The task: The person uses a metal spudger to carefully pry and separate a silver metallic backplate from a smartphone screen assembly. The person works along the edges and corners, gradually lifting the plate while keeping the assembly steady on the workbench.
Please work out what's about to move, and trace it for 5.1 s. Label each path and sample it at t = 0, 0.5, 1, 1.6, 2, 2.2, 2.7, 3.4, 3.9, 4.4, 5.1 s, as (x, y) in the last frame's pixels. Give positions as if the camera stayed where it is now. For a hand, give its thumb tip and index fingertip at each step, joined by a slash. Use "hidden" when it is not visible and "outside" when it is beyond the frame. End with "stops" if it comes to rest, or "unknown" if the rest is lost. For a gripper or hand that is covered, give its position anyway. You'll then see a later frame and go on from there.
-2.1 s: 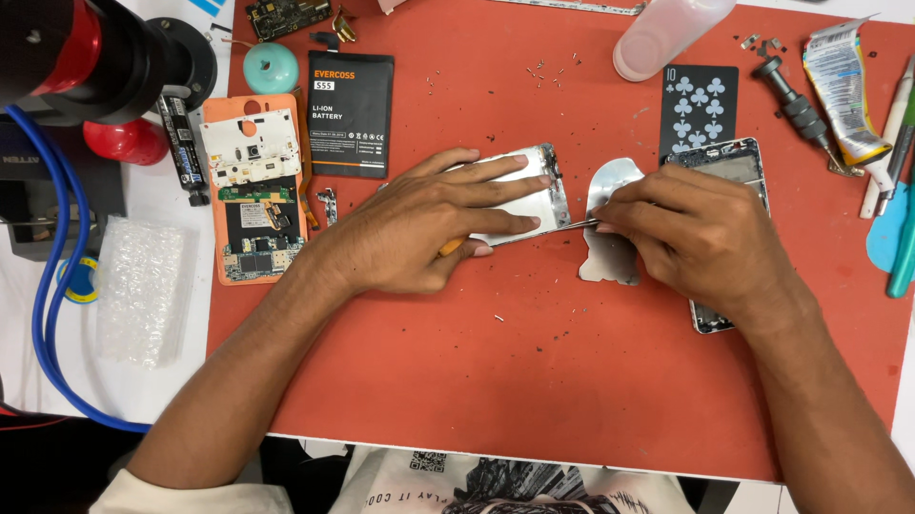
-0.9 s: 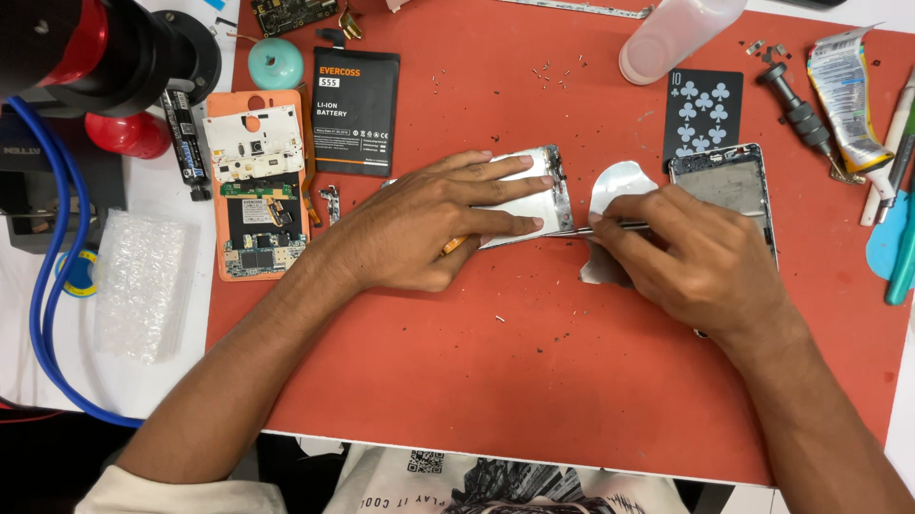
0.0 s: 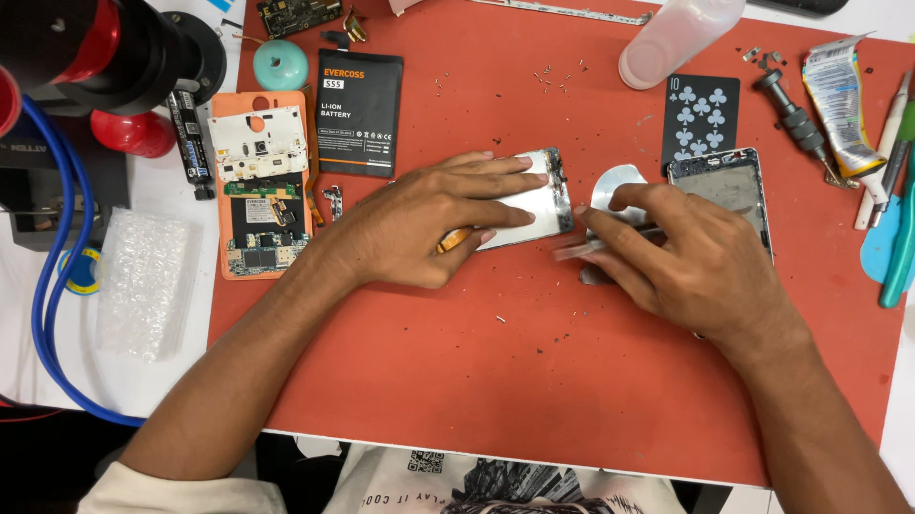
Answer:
metal tweezers: (636, 237) (609, 238) (606, 238) (587, 236) (582, 249) (584, 252) (590, 252) (601, 248) (604, 249) (595, 250) hidden
left hand: (485, 226)/(533, 226) (489, 237)/(521, 231) (492, 236)/(524, 232) (493, 237)/(526, 231) (489, 237)/(524, 231) (489, 237)/(522, 231) (493, 240)/(523, 230) (493, 239)/(523, 231) (497, 240)/(527, 232) (498, 236)/(531, 230) (537, 261)/(527, 262)
right hand: (579, 249)/(586, 212) (561, 235)/(560, 238) (561, 226)/(561, 249) (541, 244)/(536, 234) (541, 259)/(526, 246) (552, 243)/(543, 238) (565, 241)/(555, 242) (580, 231)/(573, 266) (573, 232)/(580, 270) (565, 237)/(558, 235) (564, 256)/(586, 268)

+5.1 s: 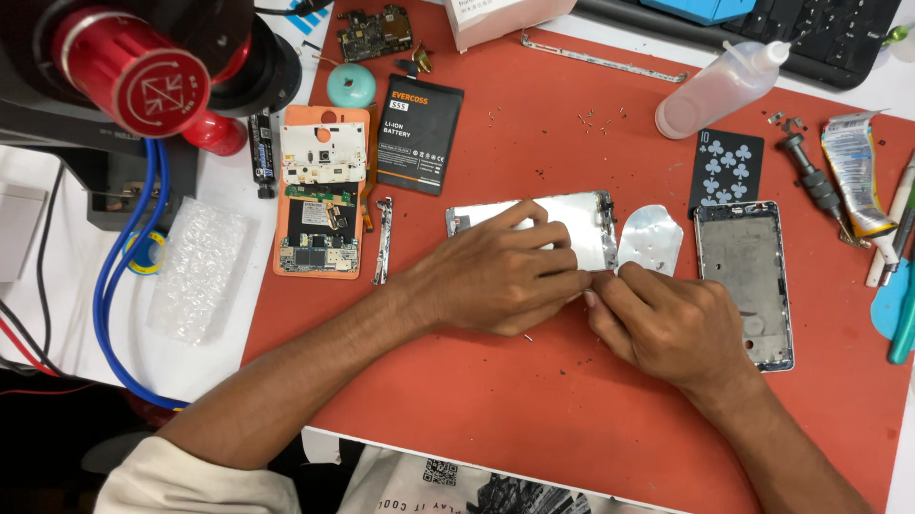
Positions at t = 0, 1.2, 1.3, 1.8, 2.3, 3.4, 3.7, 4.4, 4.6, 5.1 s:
left hand: (578, 284)/(568, 284) (528, 239)/(520, 233) (518, 290)/(533, 232) (507, 269)/(539, 235) (513, 267)/(543, 248) stops
right hand: (598, 284)/(617, 297) (607, 263)/(592, 271) (602, 269)/(592, 277) (599, 271)/(597, 280) (595, 272)/(587, 279) (611, 272)/(617, 286) (603, 276)/(606, 260) (575, 289)/(588, 259) (604, 274)/(614, 295) (596, 283)/(601, 278)

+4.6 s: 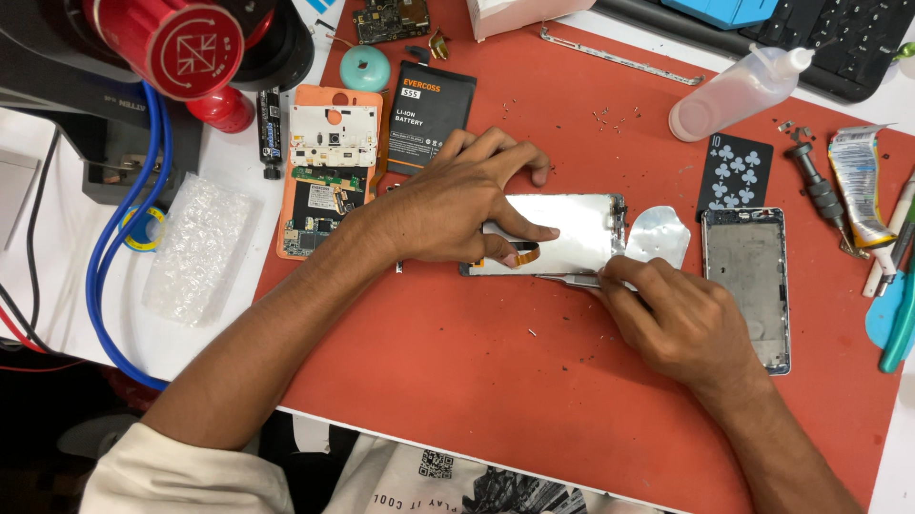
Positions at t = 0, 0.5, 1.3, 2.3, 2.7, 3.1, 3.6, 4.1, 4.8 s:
silver-backed phone screen assembly: (543, 236) (543, 237) (543, 238) (545, 239) (550, 239) (558, 240) stops
metal tweezers: (635, 287) (636, 289) (635, 287) (636, 287) (639, 293) (639, 296) (666, 299) (693, 302) (628, 292)
left hand: (524, 260)/(555, 243) (523, 259)/(551, 245) (523, 262)/(553, 247) (525, 263)/(554, 246) (536, 259)/(564, 245) (537, 263)/(576, 224) (543, 276)/(584, 267) (534, 277)/(577, 263) (522, 279)/(545, 250)
right hand: (614, 273)/(623, 294) (604, 281)/(610, 277) (624, 267)/(618, 290) (590, 260)/(610, 297) (610, 272)/(616, 291) (610, 283)/(574, 275) (601, 291)/(632, 307) (618, 304)/(609, 286) (597, 286)/(585, 276)

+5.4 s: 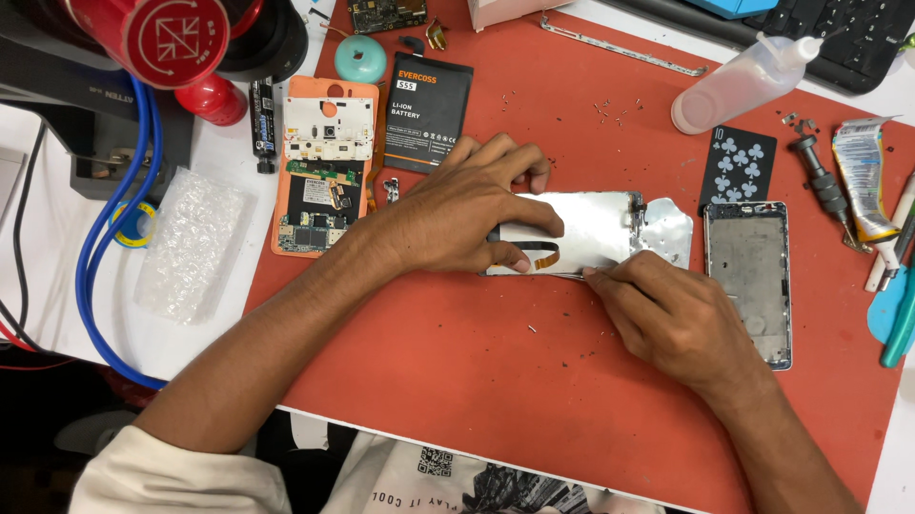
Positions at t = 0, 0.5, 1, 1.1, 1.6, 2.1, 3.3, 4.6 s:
metal tweezers: (632, 287) (628, 289) (627, 293) (626, 296) (608, 292) (595, 294) stops
left hand: (532, 271)/(553, 240) (529, 271)/(550, 241) (516, 254)/(556, 237) (505, 259)/(550, 233) (500, 268)/(542, 241) (499, 258)/(538, 244) (504, 258)/(545, 246) (506, 264)/(547, 238)
right hand: (597, 279)/(605, 287) (598, 286)/(576, 273) (609, 285)/(586, 263) (578, 295)/(579, 276) (561, 277)/(555, 276) (542, 275)/(539, 277) (570, 277)/(559, 281) (588, 276)/(581, 292)

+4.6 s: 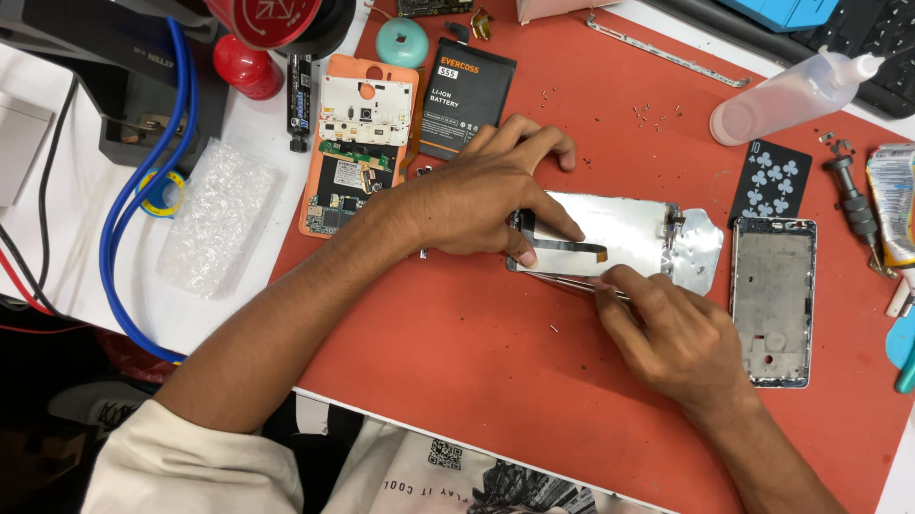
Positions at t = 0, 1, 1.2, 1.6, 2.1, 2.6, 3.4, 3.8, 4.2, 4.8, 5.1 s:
metal tweezers: (626, 297) (665, 301) (681, 325) (687, 328) (715, 333) (726, 329) (744, 321) (758, 325) (765, 332) (753, 327) (759, 326)
left hand: (534, 261)/(578, 239) (541, 196)/(566, 199) (546, 195)/(565, 199) (542, 200)/(563, 204) (595, 247)/(595, 226) (661, 349)/(631, 338) (657, 369)/(655, 303) (654, 360)/(650, 306) (648, 353)/(638, 307) stops
right hand: (618, 280)/(610, 296) (638, 286)/(598, 275) (602, 314)/(622, 324) (593, 320)/(628, 333) (640, 322)/(658, 313) (652, 347)/(648, 347) (716, 303)/(715, 286) (710, 302)/(705, 287) (720, 302)/(717, 289) (714, 301)/(704, 285) (722, 290)/(719, 289)

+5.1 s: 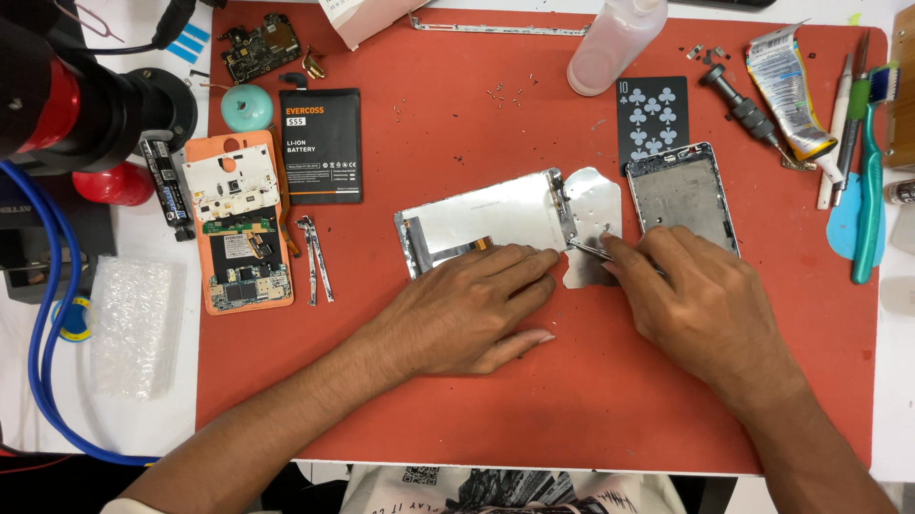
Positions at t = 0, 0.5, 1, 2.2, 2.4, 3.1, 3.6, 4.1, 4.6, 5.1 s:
silver-backed phone screen assembly: (485, 228) (485, 228) (486, 227) (487, 229) (479, 231) (475, 240) stops
metal tweezers: (658, 271) (681, 264) (664, 280) (652, 325) (652, 326) (651, 334) (640, 326) (652, 305) (665, 283) (639, 296)
left hand: (554, 333)/(542, 286) (549, 333)/(541, 288) (549, 333)/(543, 285) (501, 266)/(519, 209) (483, 266)/(520, 217) (476, 279)/(514, 233) (496, 288)/(516, 235) (484, 289)/(504, 203) (489, 288)/(499, 207) (491, 287)/(495, 205)
right hand: (614, 245)/(611, 246) (628, 237)/(656, 265) (623, 236)/(666, 269) (546, 315)/(577, 322) (555, 314)/(568, 313) (568, 324)/(549, 317) (540, 327)/(570, 323) (557, 326)/(592, 328) (615, 278)/(576, 257) (584, 286)/(585, 274)

